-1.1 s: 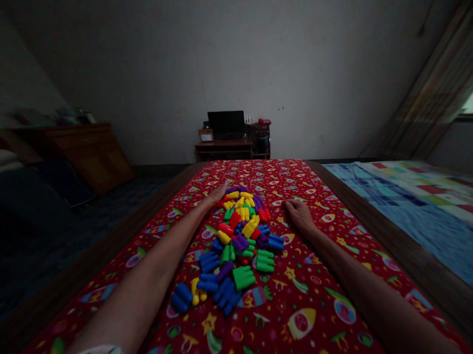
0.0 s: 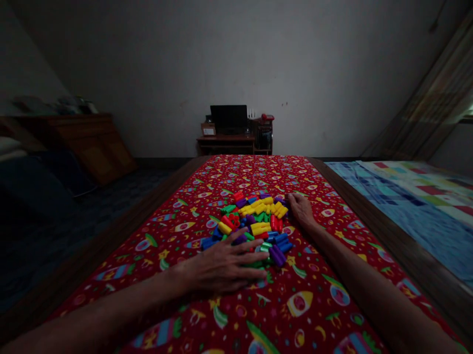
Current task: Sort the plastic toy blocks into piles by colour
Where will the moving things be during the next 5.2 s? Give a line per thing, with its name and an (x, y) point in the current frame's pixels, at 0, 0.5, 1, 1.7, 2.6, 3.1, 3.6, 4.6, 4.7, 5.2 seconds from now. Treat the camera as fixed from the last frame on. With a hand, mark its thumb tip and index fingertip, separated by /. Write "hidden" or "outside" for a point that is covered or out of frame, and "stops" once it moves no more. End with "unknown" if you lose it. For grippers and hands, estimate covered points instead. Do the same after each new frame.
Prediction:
yellow two-prong block: (209, 251) (214, 235) (213, 232) hidden (227, 220) (225, 224) (218, 232) stops
purple two-prong block: hidden hidden hidden (258, 227) (258, 227) (258, 227) (263, 245) (266, 254) stops
red toy block: hidden hidden (290, 216) (284, 213) (283, 217) (282, 219) (287, 227) stops
left hand: (248, 287)/(267, 281) (254, 235)/(272, 226) (285, 241)/(294, 238) (217, 245)/(229, 230) (228, 191)/(231, 188) (233, 176)/(239, 178) (245, 181)/(250, 187) (216, 195)/(221, 195) stops
right hand: (288, 194)/(285, 203) (287, 192)/(279, 199) (296, 188)/(283, 194) (290, 190)/(281, 196) (268, 182)/(266, 193) (267, 172)/(266, 182) (259, 181)/(259, 191) (315, 183)/(316, 177) (310, 180)/(310, 175) (272, 194)/(278, 198)

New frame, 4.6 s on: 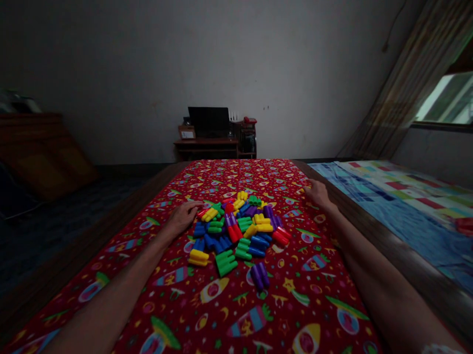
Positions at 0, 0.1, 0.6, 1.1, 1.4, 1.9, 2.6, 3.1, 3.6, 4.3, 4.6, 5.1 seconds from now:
red toy block: (281, 237) (281, 237) (281, 237) (281, 237) (281, 237) (281, 237) (289, 240) (297, 231) stops
yellow toy block: hidden hidden (294, 193) (294, 193) (292, 195) (298, 194) (308, 193) (308, 193) (308, 193) hidden hidden hidden
yellow toy block: (262, 206) (262, 206) (267, 200) (304, 192) (309, 193) (319, 193) stops
yellow toy block: (242, 196) (242, 196) (242, 196) (242, 196) (242, 196) (242, 196) (255, 182) (280, 189) (310, 197) hidden hidden hidden
yellow toy block: (239, 204) (239, 204) (239, 204) (239, 204) (239, 204) (239, 204) (239, 204) (239, 204) (240, 203) (311, 186) stops
right hand: (305, 188)/(305, 182) (299, 185)/(298, 179) (261, 204)/(268, 207) (307, 188)/(307, 192) (289, 194)/(287, 192) (301, 191)/(295, 186) (255, 187)/(256, 179) (300, 185)/(298, 180) (240, 206)/(236, 202) (311, 185)/(312, 183) (311, 179)/(309, 177) (235, 216)/(231, 217)

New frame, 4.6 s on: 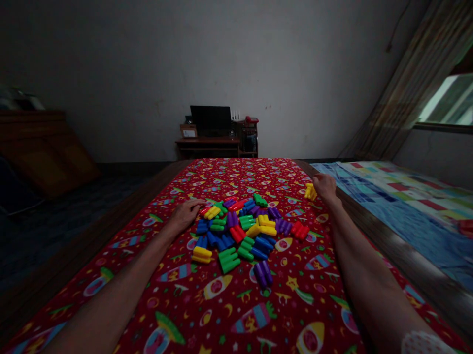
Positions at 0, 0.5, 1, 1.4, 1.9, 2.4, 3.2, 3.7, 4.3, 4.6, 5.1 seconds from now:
yellow two-prong block: (212, 212) (212, 212) (212, 212) (212, 212) (212, 212) (212, 212) (212, 212) (212, 212) (212, 212) (213, 211) (283, 179)
yellow toy block: hidden hidden (234, 212) (282, 183) (321, 201) (321, 201) (321, 201) (321, 201) (321, 201) (321, 201) hidden
yellow toy block: hidden hidden hidden hidden (235, 211) (234, 209) (233, 206) (276, 176) hidden hidden hidden
right hand: (314, 178)/(311, 176) (238, 214)/(233, 215) (239, 214)/(239, 211) (286, 183)/(287, 186) (319, 188)/(321, 190) (230, 214)/(226, 214) (238, 214)/(236, 206) (276, 177)/(281, 184) (280, 177)/(279, 179) (211, 219)/(202, 215) (280, 184)/(280, 177)

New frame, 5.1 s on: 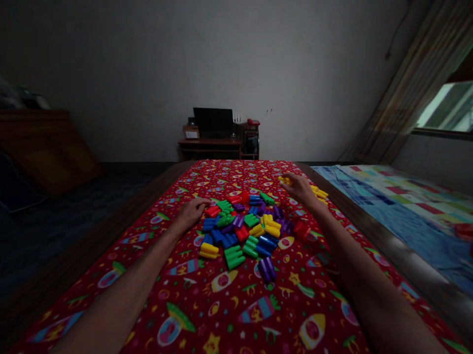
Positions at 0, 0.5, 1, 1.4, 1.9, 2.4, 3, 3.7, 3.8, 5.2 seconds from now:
yellow two-prong block: (273, 229) (273, 229) (273, 229) (279, 233) (281, 236) (281, 236) (290, 220) hidden hidden hidden
yellow two-prong block: (285, 181) (308, 189) hidden hidden hidden hidden hidden hidden hidden hidden
right hand: (283, 185)/(283, 179) (314, 186)/(315, 186) (263, 220)/(258, 218) (263, 220)/(259, 215) (317, 188)/(313, 186) (284, 201)/(280, 202) (287, 218)/(280, 211) (322, 179)/(319, 180) (306, 177)/(302, 181) (286, 177)/(282, 179)

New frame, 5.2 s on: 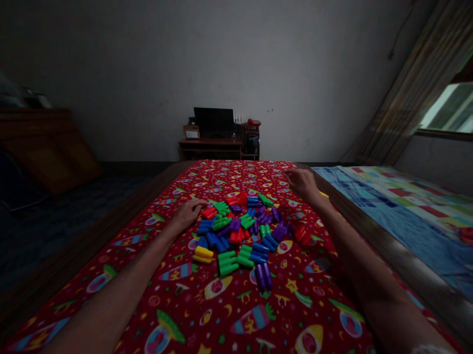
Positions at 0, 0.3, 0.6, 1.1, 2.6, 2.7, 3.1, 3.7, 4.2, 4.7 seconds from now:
yellow two-prong block: (203, 255) (201, 253) (201, 248) (305, 187) hidden hidden hidden hidden hidden hidden
red toy block: (302, 235) (302, 235) (302, 235) (302, 235) (302, 235) (302, 235) (302, 235) (293, 232) hidden hidden
green two-prong block: (246, 261) (246, 261) (246, 261) (246, 261) (246, 261) (246, 261) (246, 261) (246, 261) (247, 267) (250, 277)
blue toy block: hidden hidden hidden (197, 246) (197, 246) (197, 246) (197, 246) (197, 246) (180, 256) (169, 262)
left hand: (201, 207)/(209, 207) (202, 206)/(209, 207) (202, 206)/(209, 207) (202, 206)/(209, 207) (201, 206)/(208, 207) (201, 206)/(208, 207) (201, 206)/(209, 206) (202, 206)/(209, 207) (199, 200)/(204, 193) (209, 207)/(213, 200)
right hand: (285, 179)/(281, 180) (209, 265)/(208, 255) (210, 265)/(206, 260) (305, 181)/(300, 182) (297, 182)/(298, 185) (292, 185)/(296, 188) (290, 180)/(299, 189) (287, 206)/(280, 202) (230, 197)/(224, 203) (231, 206)/(228, 207)

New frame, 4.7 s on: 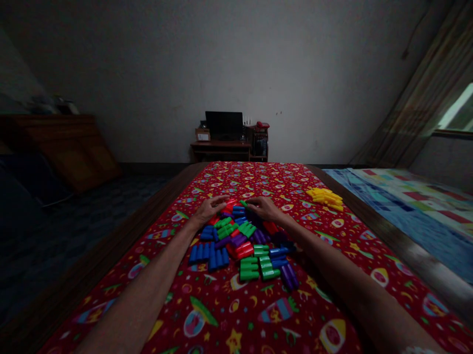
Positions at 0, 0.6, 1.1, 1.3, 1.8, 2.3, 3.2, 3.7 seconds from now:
red toy block: hidden (240, 203) (269, 184) (269, 184) (267, 186) hidden hidden hidden
red toy block: hidden hidden (255, 204) (255, 204) (255, 204) (255, 204) (260, 197) (263, 194)
right hand: (248, 205)/(245, 206) (246, 204)/(236, 201) (289, 196)/(282, 195) (285, 192)/(278, 189) (264, 190)/(262, 188) (277, 189)/(275, 188) (270, 188)/(267, 185) (263, 195)/(262, 193)

